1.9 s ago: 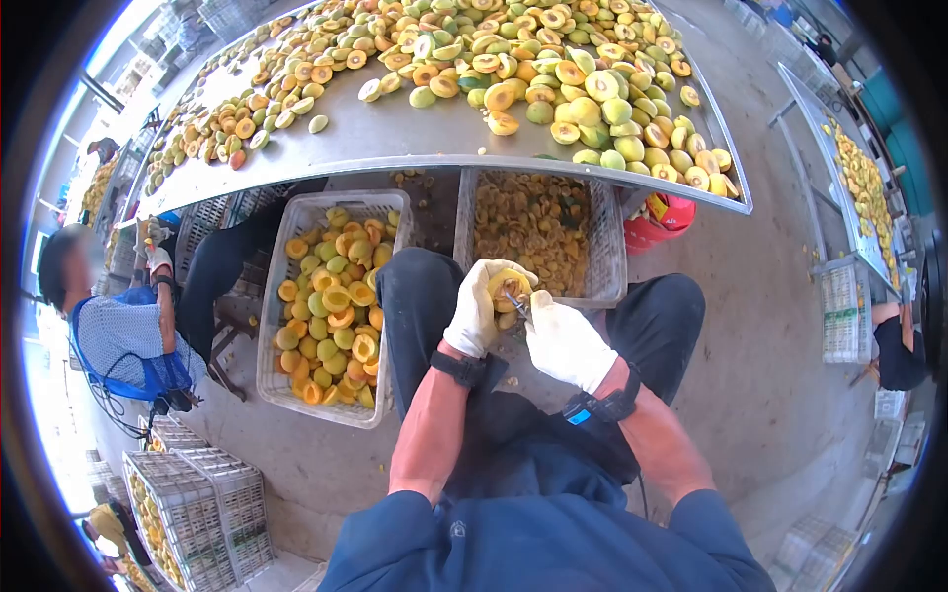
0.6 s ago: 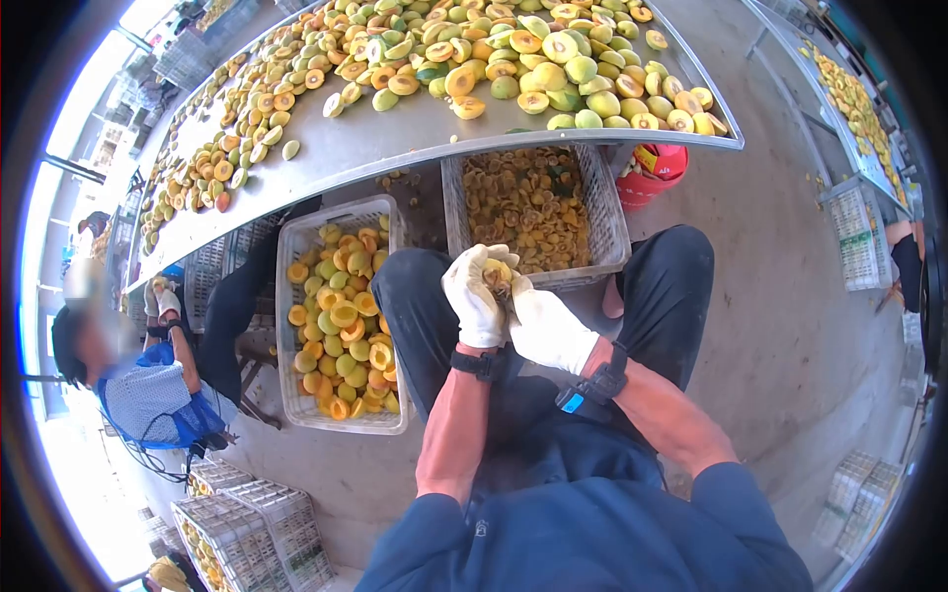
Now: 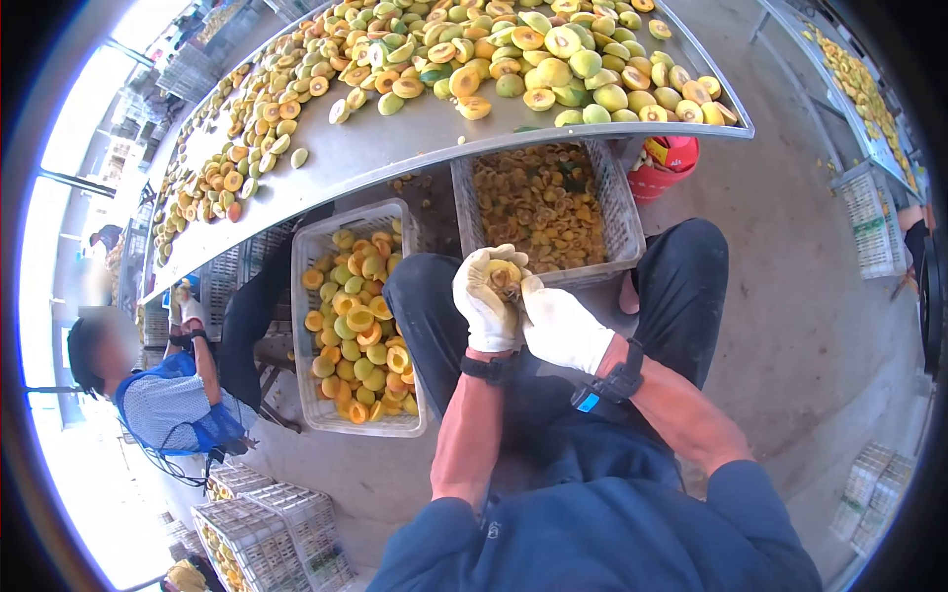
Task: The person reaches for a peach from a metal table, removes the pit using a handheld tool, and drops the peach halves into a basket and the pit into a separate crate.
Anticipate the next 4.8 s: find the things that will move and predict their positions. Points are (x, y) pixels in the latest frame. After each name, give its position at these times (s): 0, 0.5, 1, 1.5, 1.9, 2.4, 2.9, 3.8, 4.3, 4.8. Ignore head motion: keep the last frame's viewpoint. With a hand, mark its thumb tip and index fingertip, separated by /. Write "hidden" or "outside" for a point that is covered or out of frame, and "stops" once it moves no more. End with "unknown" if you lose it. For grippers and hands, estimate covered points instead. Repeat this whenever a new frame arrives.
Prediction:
metal pitting tool: (515, 293) (510, 291) (520, 297) (530, 275) (514, 273) (514, 288) (535, 292) (518, 304) (522, 303) (533, 220)
peach half: (504, 277) (497, 274) (511, 286) (508, 256) (494, 273) (501, 280) (519, 276) (510, 281) (521, 280) (494, 224)
left hand: (482, 254)/(505, 253) (471, 252)/(491, 250) (503, 263)/(519, 264) (503, 249)/(508, 220) (449, 238)/(513, 246) (462, 246)/(511, 258) (500, 241)/(534, 264) (500, 260)/(506, 248) (527, 261)/(540, 255) (478, 207)/(493, 197)
right hand: (522, 315)/(524, 306) (520, 304)/(519, 289) (530, 321)/(528, 305) (525, 308)/(521, 293) (532, 282)/(533, 277) (531, 301)/(530, 284) (544, 308)/(544, 293) (523, 320)/(515, 300) (521, 326)/(526, 327) (546, 242)/(544, 215)

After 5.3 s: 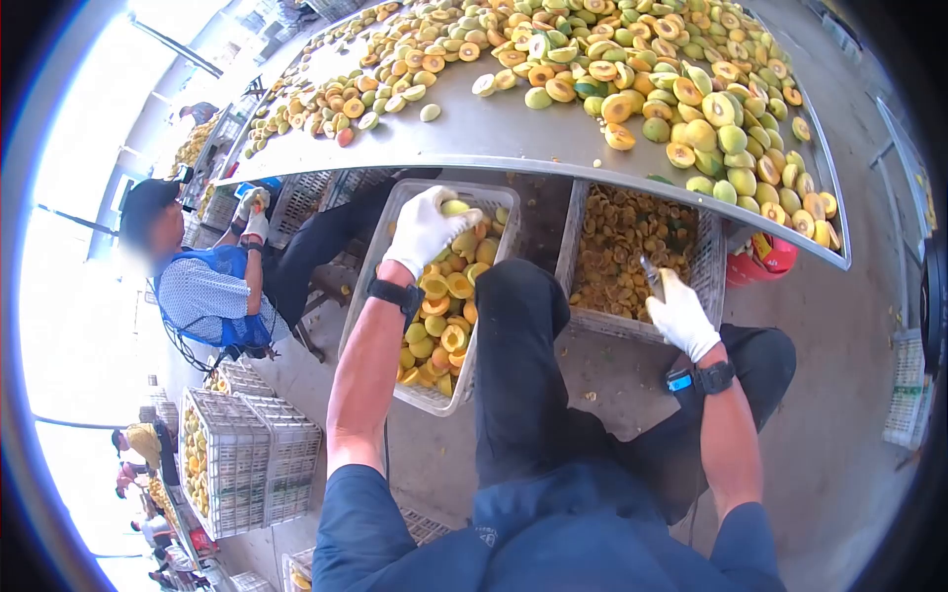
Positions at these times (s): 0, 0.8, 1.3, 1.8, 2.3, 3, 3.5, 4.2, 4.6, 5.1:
metal pitting tool: (652, 277) (629, 280) (676, 229) (650, 282) (630, 318) (600, 336) (604, 354) (592, 352) (619, 343) (622, 352)
peach half: (618, 136) (623, 142) (634, 229) (623, 281) (587, 313) (589, 325) (595, 341) (593, 329) (614, 320) (629, 326)
left hand: (474, 217)/(454, 200) (623, 141)/(611, 139) (631, 232)/(629, 215) (609, 249)/(631, 260) (571, 285)/(603, 282) (574, 298)/(605, 300) (599, 313)/(614, 330) (589, 305)/(605, 311) (608, 291)/(632, 293) (627, 300)/(643, 326)
right hand: (655, 295)/(659, 275) (644, 296)/(642, 284) (669, 247)/(664, 238) (634, 286)/(629, 280) (619, 342)/(627, 328) (605, 355)/(610, 342) (614, 375)/(614, 363) (594, 372)/(596, 356) (606, 371)/(607, 369) (615, 375)/(623, 378)

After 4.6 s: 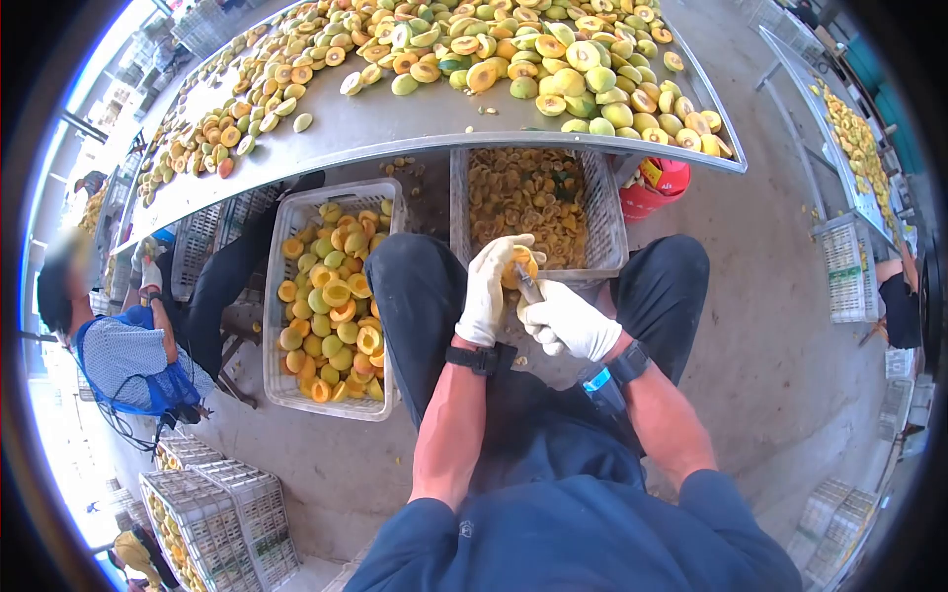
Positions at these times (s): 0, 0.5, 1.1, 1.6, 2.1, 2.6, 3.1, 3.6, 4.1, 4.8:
metal pitting tool: (529, 287) (534, 293) (548, 200) (549, 236) (530, 242) (535, 249) (546, 260) (549, 273) (509, 303) (508, 305)
peach half: (517, 266) (533, 267) (510, 205) (357, 193) hidden hidden hidden hidden hidden hidden
peach half: (481, 75) (481, 75) (481, 75) (481, 75) (481, 75) (504, 75) (509, 268) (508, 272) (487, 282) (495, 292)
left hand: (503, 239)/(528, 237) (524, 242)/(549, 265) (511, 185)/(510, 184) (372, 188)/(340, 196) (482, 69)/(468, 68) (504, 76)/(492, 80) (493, 252)/(513, 258) (502, 263)/(517, 250) (476, 270)/(497, 277) (474, 274)/(512, 268)
right hand: (524, 319)/(524, 317) (534, 318)/(543, 318) (553, 228)/(545, 218) (559, 247)/(556, 232) (545, 252)/(541, 239) (547, 263)/(537, 238) (554, 267)/(545, 249) (555, 291)/(545, 274) (510, 315)/(504, 305) (515, 326)/(519, 312)

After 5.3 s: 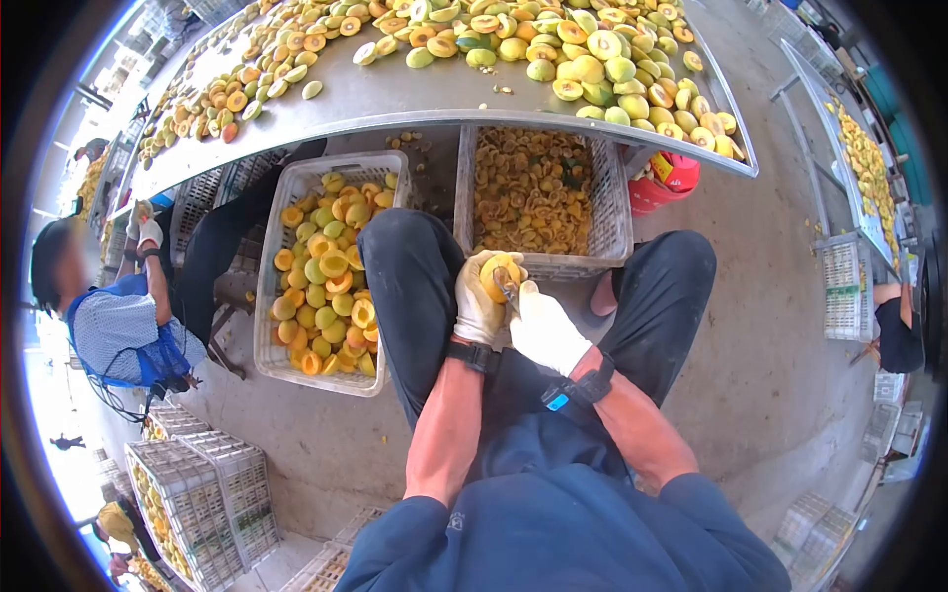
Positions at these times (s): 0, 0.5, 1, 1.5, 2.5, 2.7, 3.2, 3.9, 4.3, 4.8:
metal pitting tool: (510, 292) (520, 287) (523, 310) (517, 297) (580, 205) (566, 221) (555, 237) (559, 244) (564, 241) (544, 261)
peach half: (501, 277) (518, 266) (524, 288) (521, 273) (464, 144) (376, 149) hidden hidden hidden hidden
peach half: (443, 47) (443, 47) (443, 47) (443, 47) (443, 47) (443, 47) (443, 47) (450, 40) (481, 100) (498, 257)
left hand: (485, 256)/(511, 256) (500, 242)/(519, 254) (523, 259)/(531, 272) (508, 246)/(525, 262) (477, 155)/(458, 118) (386, 156)/(361, 132) (446, 72)/(432, 69) (463, 58)/(459, 52) (493, 104)/(481, 92) (488, 238)/(516, 236)
right hand: (517, 316)/(521, 300) (518, 311)/(517, 299) (523, 333)/(520, 324) (515, 323)/(521, 321) (583, 227)/(581, 205) (576, 237)/(570, 211) (567, 252)/(565, 237) (571, 257)/(569, 236) (573, 258)/(576, 243) (550, 283)/(556, 267)

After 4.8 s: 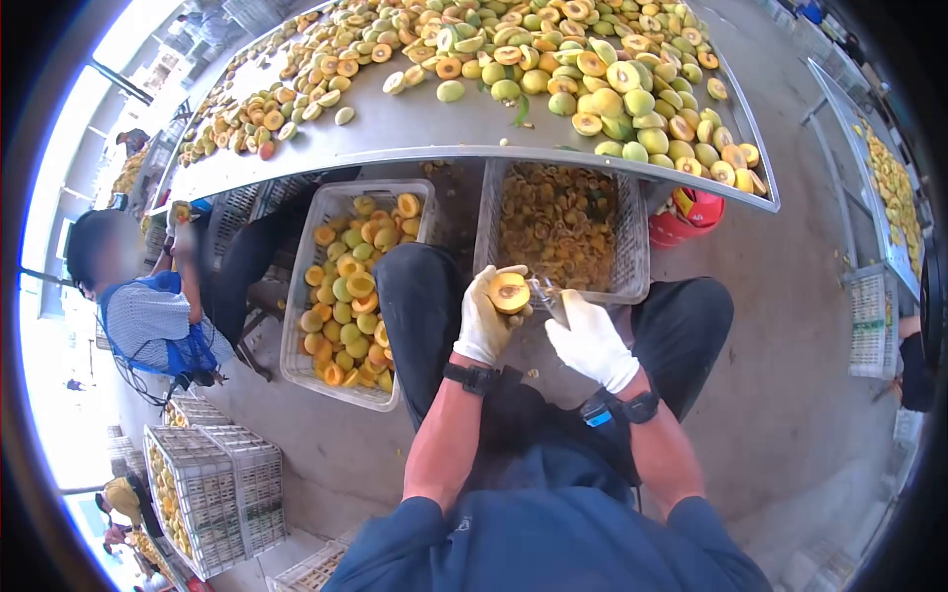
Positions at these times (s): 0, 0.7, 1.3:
metal pitting tool: (550, 299) (532, 321) (531, 328)
peach half: (508, 292) (515, 297) (519, 309)
left hand: (500, 273)/(527, 272) (513, 280)/(519, 281) (520, 284)/(523, 289)
right hand: (554, 321)/(561, 305) (527, 339)/(529, 322) (535, 344)/(535, 326)

